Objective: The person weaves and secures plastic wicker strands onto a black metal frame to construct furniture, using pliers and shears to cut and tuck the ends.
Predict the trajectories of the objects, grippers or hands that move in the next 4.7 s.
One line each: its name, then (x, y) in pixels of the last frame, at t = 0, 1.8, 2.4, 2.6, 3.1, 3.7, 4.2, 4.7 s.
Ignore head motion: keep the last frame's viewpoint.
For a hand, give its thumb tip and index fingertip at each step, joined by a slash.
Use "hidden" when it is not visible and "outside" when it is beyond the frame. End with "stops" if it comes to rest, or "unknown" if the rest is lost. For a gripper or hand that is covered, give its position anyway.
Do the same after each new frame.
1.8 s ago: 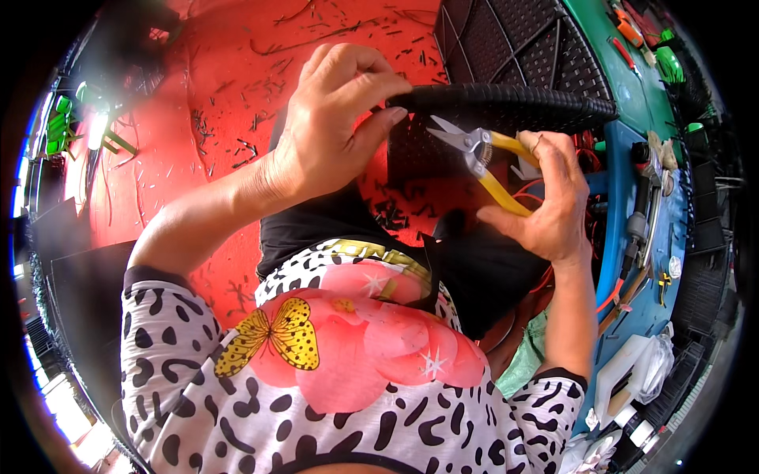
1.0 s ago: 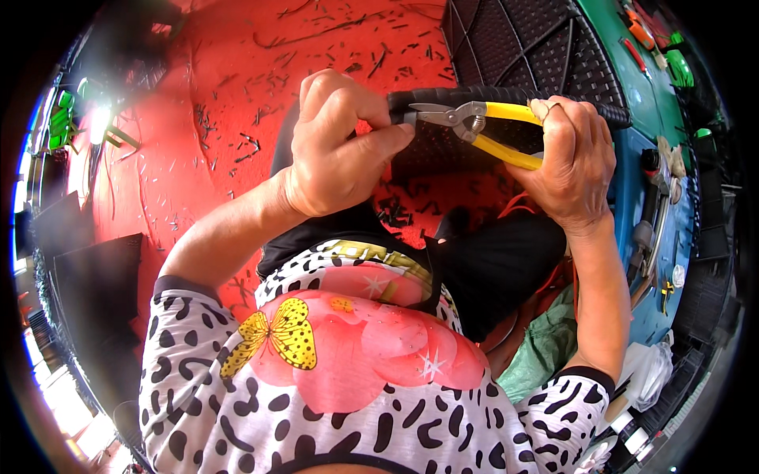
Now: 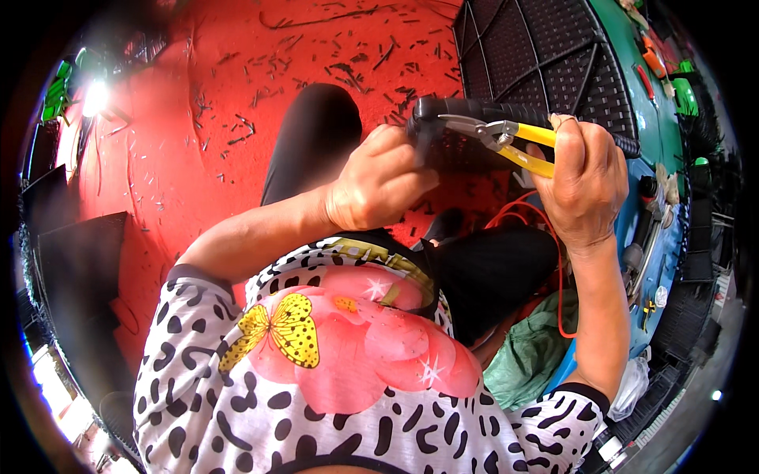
yellow-handled shears: (505, 136) (504, 135) (502, 130) (503, 132) (570, 144) (650, 300) (633, 320) (616, 338)
black woven wicker furniture frame: (519, 126) (517, 136) (513, 126) (516, 128) (518, 132) (529, 145) (529, 145) (542, 146)
short black wicker strand: (419, 133) hidden hidden hidden (408, 140) (426, 118) (433, 80) (483, 82)
left hand: (420, 179)/(428, 169) (408, 138)/(413, 135) (397, 146)/(401, 142) (402, 146)/(402, 147) (397, 196)/(398, 198) (405, 114)/(427, 91) (425, 101)/(419, 97) (464, 99)/(464, 90)
right hand: (550, 136)/(558, 118) (553, 121)/(559, 103) (554, 122)/(561, 112) (552, 129)/(558, 120) (547, 163)/(597, 132) (629, 289)/(658, 298) (640, 276)/(655, 272) (483, 101)/(490, 68)

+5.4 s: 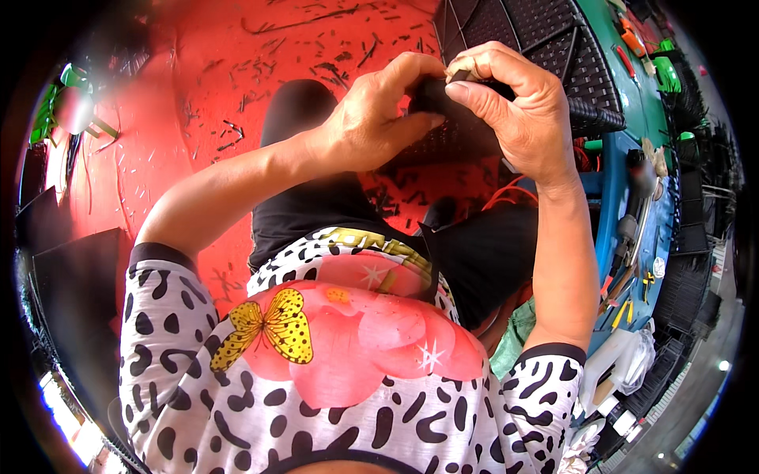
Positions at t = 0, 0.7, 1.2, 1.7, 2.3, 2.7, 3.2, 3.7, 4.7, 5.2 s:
black woven wicker furniture frame: (516, 109) (530, 104) (529, 96) (531, 138) (527, 155) (521, 155) (521, 166) (524, 171) (521, 158) (521, 142)
short black wicker strand: (458, 78) (450, 108) (441, 109) (454, 190) (457, 205) (465, 206) (467, 207) (483, 195) (446, 129) (442, 92)
left hand: (429, 121)/(443, 71) (449, 122)/(466, 75) (472, 120)/(459, 81) (474, 181)/(475, 145) (444, 203)/(458, 159) (441, 167)/(454, 163) (443, 160)/(453, 157) (425, 168)/(453, 150) (429, 146)/(444, 121) (444, 118)/(433, 116)
right hand: (452, 88)/(456, 76) (449, 119)/(462, 113) (479, 97)/(476, 100) (492, 152)/(496, 164) (477, 200)/(493, 190) (489, 206)/(503, 191) (480, 210)/(498, 199) (514, 189)/(527, 171) (513, 160)/(520, 154) (494, 154)/(501, 148)

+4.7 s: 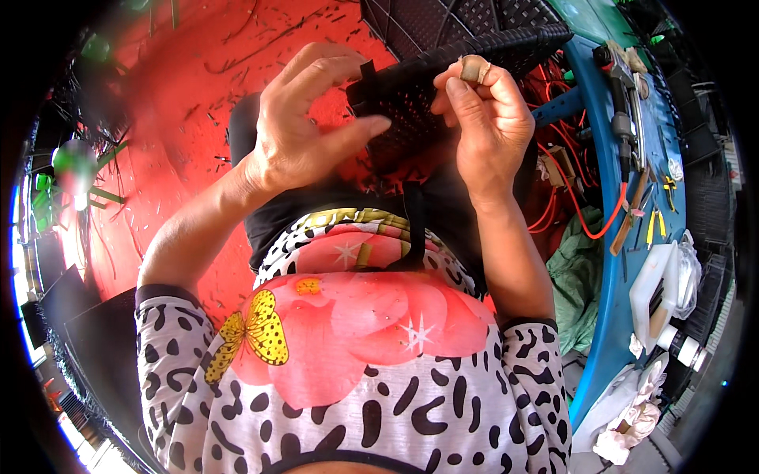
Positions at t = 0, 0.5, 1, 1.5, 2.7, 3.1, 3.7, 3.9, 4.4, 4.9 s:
black woven wicker furniture frame: (457, 73) (452, 59) (450, 50) (444, 55) (462, 61) (448, 60) (444, 59) (445, 59) (445, 58) (447, 52)
short black wicker strand: (369, 76) (354, 47) (371, 82) (373, 109) (395, 112) (389, 114) (388, 113) (389, 112) (387, 108) (386, 96)
left hand: (361, 99)/(362, 69) (365, 68)/(356, 72) (358, 104)/(360, 87) (356, 117)/(352, 105) (358, 86)/(386, 70) (358, 80)/(393, 68) stops
right hand: (450, 78)/(454, 70) (426, 79)/(430, 71) (383, 86)/(391, 68) (390, 102)/(410, 77) (398, 127)/(411, 116) (398, 124)/(401, 118) (401, 124)/(402, 116) (408, 118)/(403, 111) (394, 116)/(401, 109) (391, 104)/(399, 93)

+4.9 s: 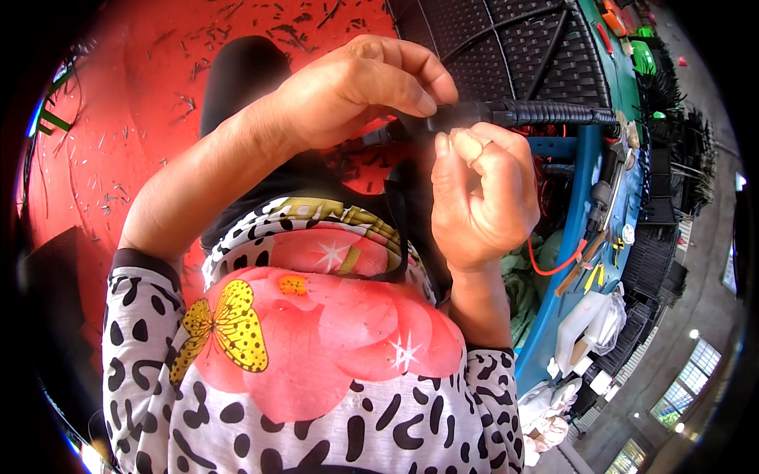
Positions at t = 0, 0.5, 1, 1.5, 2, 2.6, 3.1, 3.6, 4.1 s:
black woven wicker furniture frame: (519, 114) (519, 115) (513, 116) (519, 120) (532, 106) (523, 129) (516, 146) stops
short black wicker strand: (439, 126) (442, 136) (453, 121) (435, 106) (433, 121) (430, 137) (433, 185) (435, 183) (442, 172)
left hand: (418, 102)/(449, 96) (428, 107)/(448, 101) (459, 109)/(425, 114) (447, 77)/(442, 93) (443, 117)/(440, 124) (430, 102)/(432, 114) (402, 131)/(412, 123) (407, 139)/(419, 128) (411, 142)/(423, 135)
right hand: (439, 135)/(459, 133) (435, 145)/(461, 146) (436, 142)/(499, 108) (433, 140)/(486, 103) (425, 166)/(483, 128) (424, 177)/(477, 150) (439, 212)/(443, 207) (443, 189)/(466, 179) (442, 185)/(459, 171)

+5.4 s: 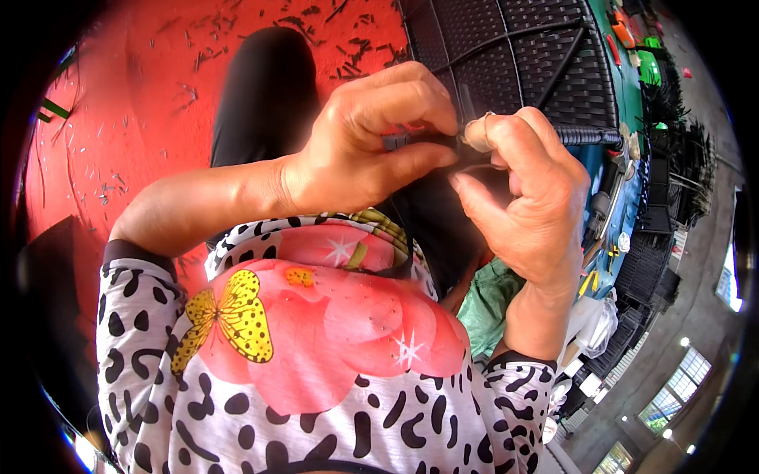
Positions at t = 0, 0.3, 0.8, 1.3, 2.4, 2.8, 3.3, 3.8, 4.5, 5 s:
black woven wicker furniture frame: (546, 130) (541, 131) (534, 144) (541, 138) (515, 113) (508, 121) (481, 108) (492, 92) (540, 119) (581, 149)
short black wicker strand: (463, 145) (464, 143) (473, 148) (507, 133) hidden hidden hidden (480, 149) stops
left hand: (442, 157)/(455, 130) (434, 151)/(456, 130) (426, 139)/(457, 128) (429, 108)/(452, 98) (409, 93)/(435, 69) (408, 98)/(432, 75) (363, 100)/(385, 65) (359, 106)/(372, 58) (466, 192)/(446, 159) (516, 228)/(504, 189)
right hand: (474, 170)/(477, 135) (467, 174)/(473, 139) (486, 168)/(511, 147) (526, 143)/(540, 131) (457, 94)/(449, 60) (459, 99)/(453, 60) (526, 186)/(547, 173) (590, 257)/(592, 259) (630, 253)/(643, 239) (618, 267)/(605, 227)

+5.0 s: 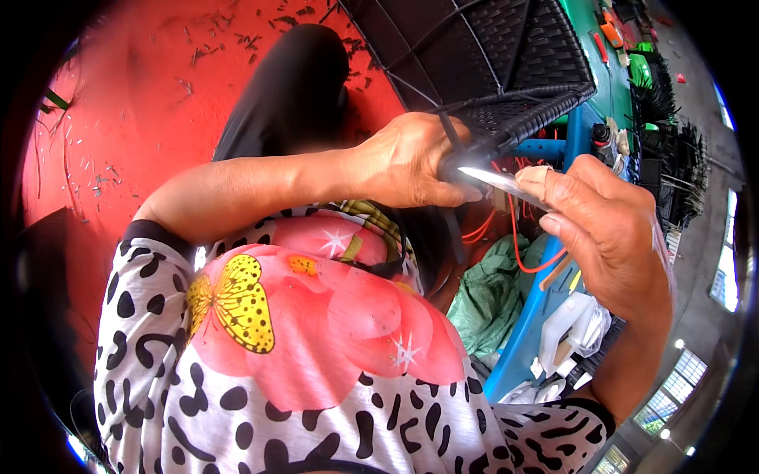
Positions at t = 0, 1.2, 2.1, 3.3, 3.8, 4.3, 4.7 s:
black woven wicker furniture frame: (522, 118) (534, 148) (527, 149) (516, 144) (505, 136) (500, 128) (500, 121)
pointed metal tucking tool: (510, 186) (538, 211) (526, 229) (498, 223) (476, 213) (464, 192) (462, 195)
short black wicker strand: (453, 225) (497, 246) (503, 248) (493, 236) stops
left hand: (466, 193)/(453, 159) (502, 191)/(486, 182) (504, 189)/(482, 193) (463, 219)/(456, 181) (446, 217)/(440, 171) (448, 210)/(448, 159) (439, 205)/(444, 164)
right hand: (564, 218)/(539, 175) (573, 225)/(546, 204) (570, 260)/(546, 225) (516, 249)/(511, 221) (487, 239)/(488, 214) (473, 225)/(480, 196) (474, 231)/(483, 203)

